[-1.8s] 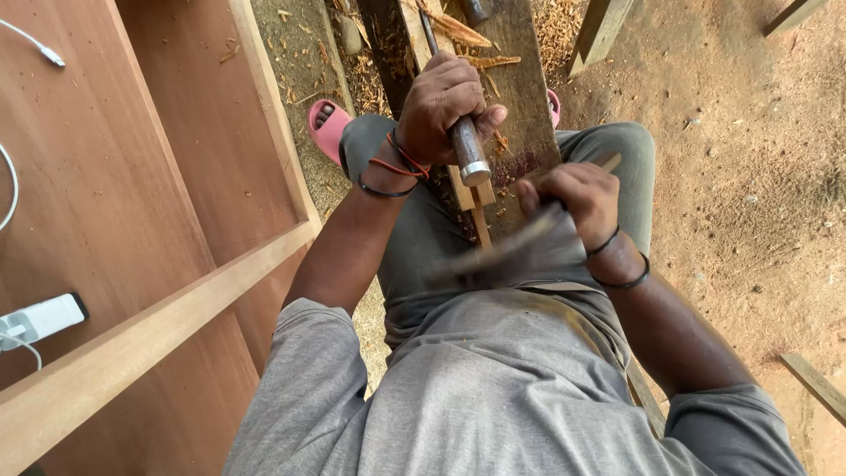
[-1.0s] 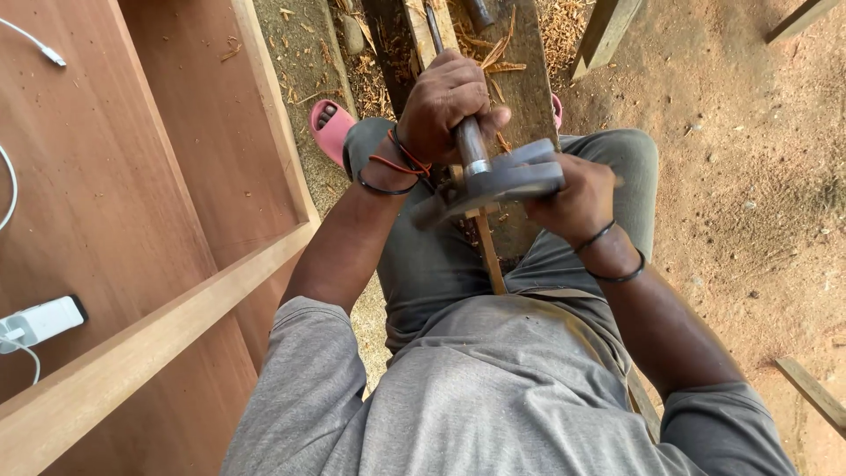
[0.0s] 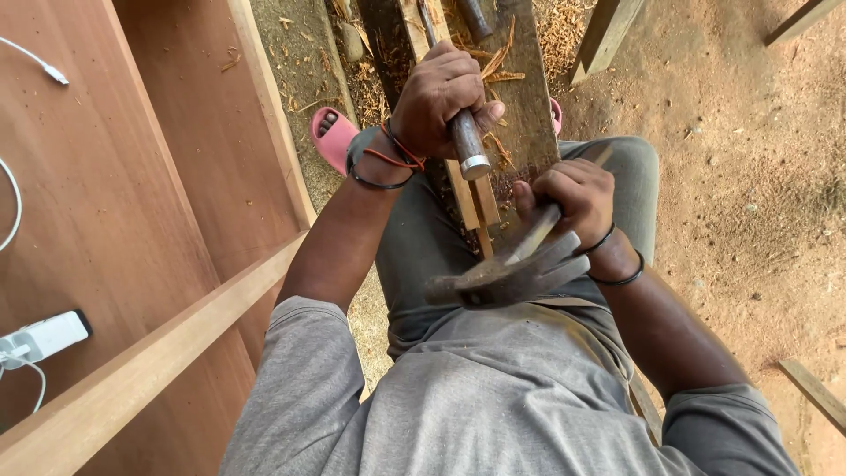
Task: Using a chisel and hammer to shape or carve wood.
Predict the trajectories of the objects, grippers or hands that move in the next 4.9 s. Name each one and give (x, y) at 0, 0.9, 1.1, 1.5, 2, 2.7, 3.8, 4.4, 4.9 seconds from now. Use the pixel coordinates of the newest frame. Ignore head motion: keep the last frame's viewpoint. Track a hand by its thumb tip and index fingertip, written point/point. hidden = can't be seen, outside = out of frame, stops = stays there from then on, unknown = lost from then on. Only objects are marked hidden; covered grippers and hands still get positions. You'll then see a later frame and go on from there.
chisel with metal-capped wooden handle: (451, 87) (445, 72) (447, 74) (434, 48) (459, 152) (423, 54) (386, 198) (391, 204) (503, 215)
claw hammer: (543, 231) (526, 169) (529, 175) (513, 147) (605, 244) (600, 270) (573, 244) (576, 240) (584, 236)
left hand: (503, 110)/(465, 111) (495, 92)/(459, 98) (496, 93)/(461, 96) (477, 69)/(453, 80) (506, 185)/(477, 183) (458, 56)/(440, 62) (421, 189)/(405, 198) (431, 193)/(413, 203) (557, 266)/(527, 260)
right hand: (524, 189)/(541, 193) (512, 171)/(518, 156) (513, 159)/(528, 165) (513, 156)/(529, 153) (575, 216)/(599, 232) (582, 280)/(603, 281) (571, 256)/(583, 235) (568, 250)/(582, 231) (560, 235)/(572, 222)

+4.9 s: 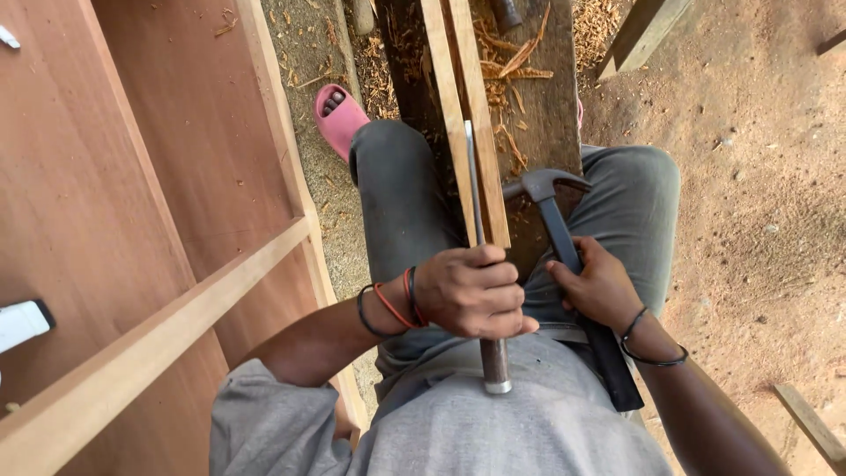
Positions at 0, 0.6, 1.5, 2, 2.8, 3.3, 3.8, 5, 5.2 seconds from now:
chisel with metal-capped wooden handle: (482, 258) (481, 258) (485, 271) (484, 268) (482, 251) (481, 244) (478, 239) (472, 219) (470, 224)
claw hammer: (572, 268) (711, 342) (585, 392) (583, 385) (576, 409) (572, 341) (568, 377) (565, 312) (558, 367)
left hand: (534, 323)/(502, 313) (537, 319)/(499, 301) (547, 324)/(507, 307) (546, 317)/(505, 301) (545, 301)/(499, 286) (542, 297)/(503, 281) (539, 283)/(497, 271) (533, 264)/(491, 256) (531, 262)/(491, 251)
right hand: (548, 264)/(562, 250) (657, 336)/(678, 333) (549, 345)/(591, 363) (550, 341)/(583, 361) (546, 347)/(577, 364) (546, 304)/(576, 325) (544, 320)/(575, 342) (536, 284)/(562, 306) (532, 312)/(563, 327)

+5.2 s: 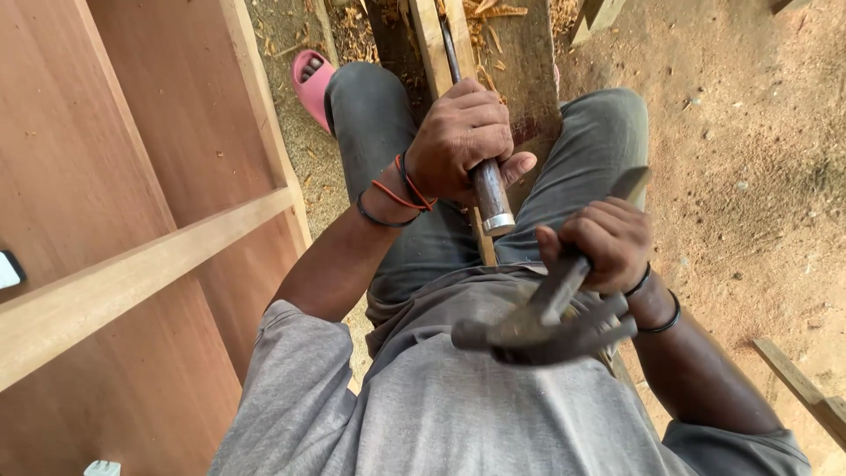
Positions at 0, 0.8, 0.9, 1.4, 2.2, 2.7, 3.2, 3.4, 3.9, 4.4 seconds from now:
chisel with metal-capped wooden handle: (471, 127) (468, 122) (467, 125) (462, 109) (466, 165) (488, 156) (477, 137) (478, 146) (486, 170) (478, 180)
claw hammer: (568, 280) (564, 222) (567, 233) (564, 276) (609, 251) (611, 289) (589, 259) (595, 272) (588, 277) (583, 300)
left hand: (536, 161)/(494, 155) (530, 157)/(490, 154) (526, 154)/(487, 151) (517, 138)/(479, 138) (528, 223)/(486, 220) (548, 189)/(514, 189) (531, 175)/(502, 175) (532, 188)/(502, 187) (541, 201)/(511, 204) (529, 215)/(496, 216)
right hand: (538, 228)/(570, 241) (537, 200)/(562, 216) (539, 207)/(563, 219) (536, 221)/(560, 235) (592, 252)/(600, 248) (569, 263)/(607, 272) (552, 240)/(587, 252) (557, 264)/(591, 266) (550, 270)/(588, 270) (546, 277)/(584, 283)

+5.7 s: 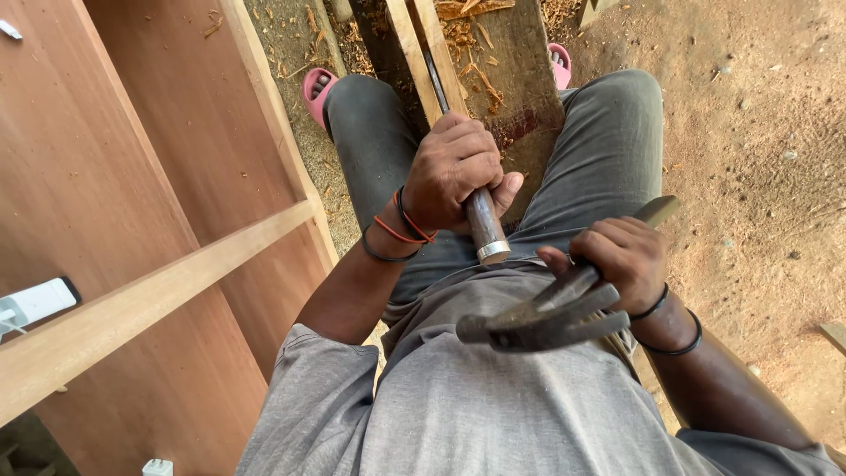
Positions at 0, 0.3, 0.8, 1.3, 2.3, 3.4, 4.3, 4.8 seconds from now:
chisel with metal-capped wooden handle: (460, 156) (459, 151) (455, 137) (450, 125) (361, 7) (452, 112) (456, 101) (458, 96)
claw hammer: (582, 280) (582, 266) (577, 238) (571, 224) (593, 249) (572, 219) stops
left hand: (517, 176)/(488, 182) (516, 164)/(481, 174) (512, 155)/(479, 164) (505, 146)/(476, 154) (439, 16)/(403, 15) (496, 159)/(483, 141) (495, 147)/(496, 134) (503, 129)/(496, 121)
right hand: (538, 251)/(583, 262) (539, 243)/(581, 248) (535, 228)/(571, 234) (557, 226)/(557, 216) (567, 257)/(596, 257) (484, 192)/(497, 162) (483, 191)/(493, 150) (476, 171)/(488, 132)

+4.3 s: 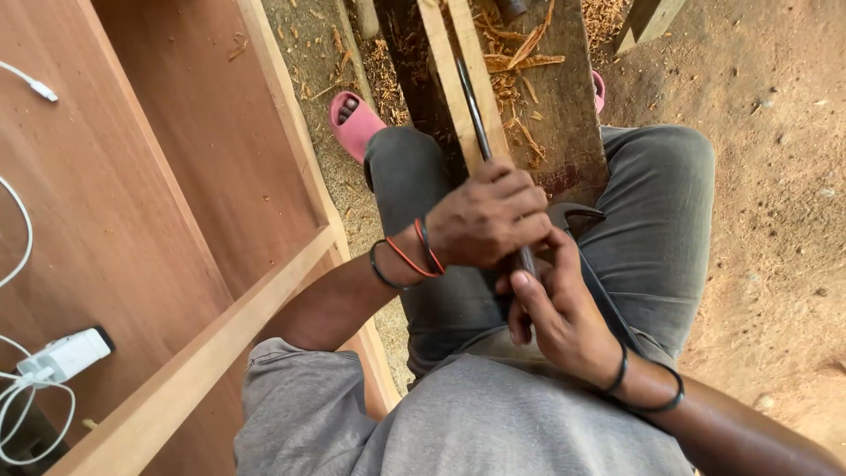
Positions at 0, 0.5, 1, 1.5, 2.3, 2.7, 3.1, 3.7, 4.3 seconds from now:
chisel with metal-capped wooden handle: (497, 181) (502, 182) (498, 198) (491, 208) (486, 196) (486, 192) (483, 189) (480, 182) (476, 164)
claw hammer: (603, 301) (603, 301) (603, 301) (638, 277) (621, 310) (617, 332) (605, 351) (612, 309) (597, 276)
left hand: (536, 237)/(538, 223) (546, 220)/(539, 211) (561, 269)/(520, 236) (557, 273)/(517, 241) (549, 235)/(512, 229) (549, 228)/(511, 222) (544, 223)/(510, 215) (541, 214)/(503, 213) (538, 197)/(501, 192)
right hand: (519, 276)/(530, 230) (518, 268)/(530, 220) (578, 269)/(607, 251) (612, 259)/(640, 240) (603, 325)/(640, 295) (602, 311)/(631, 297) (590, 335)/(627, 306) (588, 315)/(623, 281) (575, 306)/(616, 265)

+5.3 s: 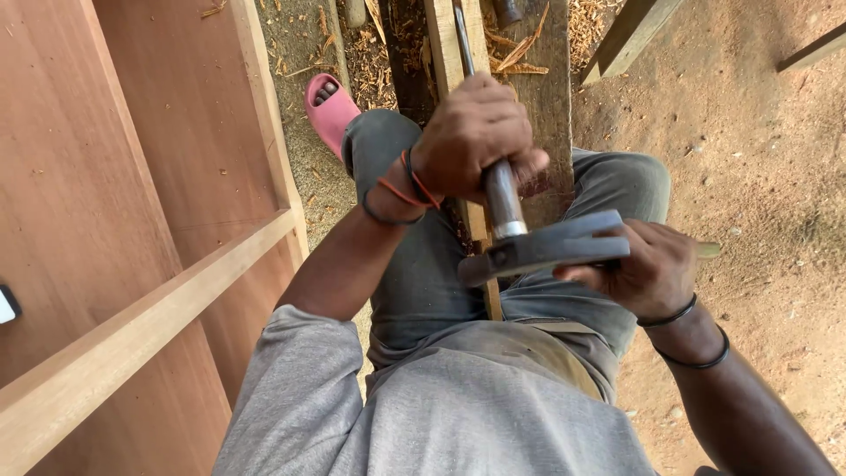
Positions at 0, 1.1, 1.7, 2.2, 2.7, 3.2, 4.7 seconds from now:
chisel with metal-capped wooden handle: (484, 122) (488, 185) (492, 186) (487, 183) (484, 175) (484, 167) (472, 137)
claw hammer: (595, 251) (600, 336) (587, 314) (585, 321) (579, 336) (583, 289) (573, 284)
left hand: (544, 168)/(507, 164) (554, 221)/(513, 217) (557, 209)/(519, 208) (546, 207)/(508, 209) (541, 205)/(504, 204) (541, 198)/(505, 196) (523, 175)/(490, 177)
right hand: (568, 267)/(597, 247) (584, 327)/(607, 299) (560, 316)/(590, 291) (557, 325)/(589, 296) (562, 306)/(584, 288) (555, 311)/(584, 274) (545, 304)/(577, 272)

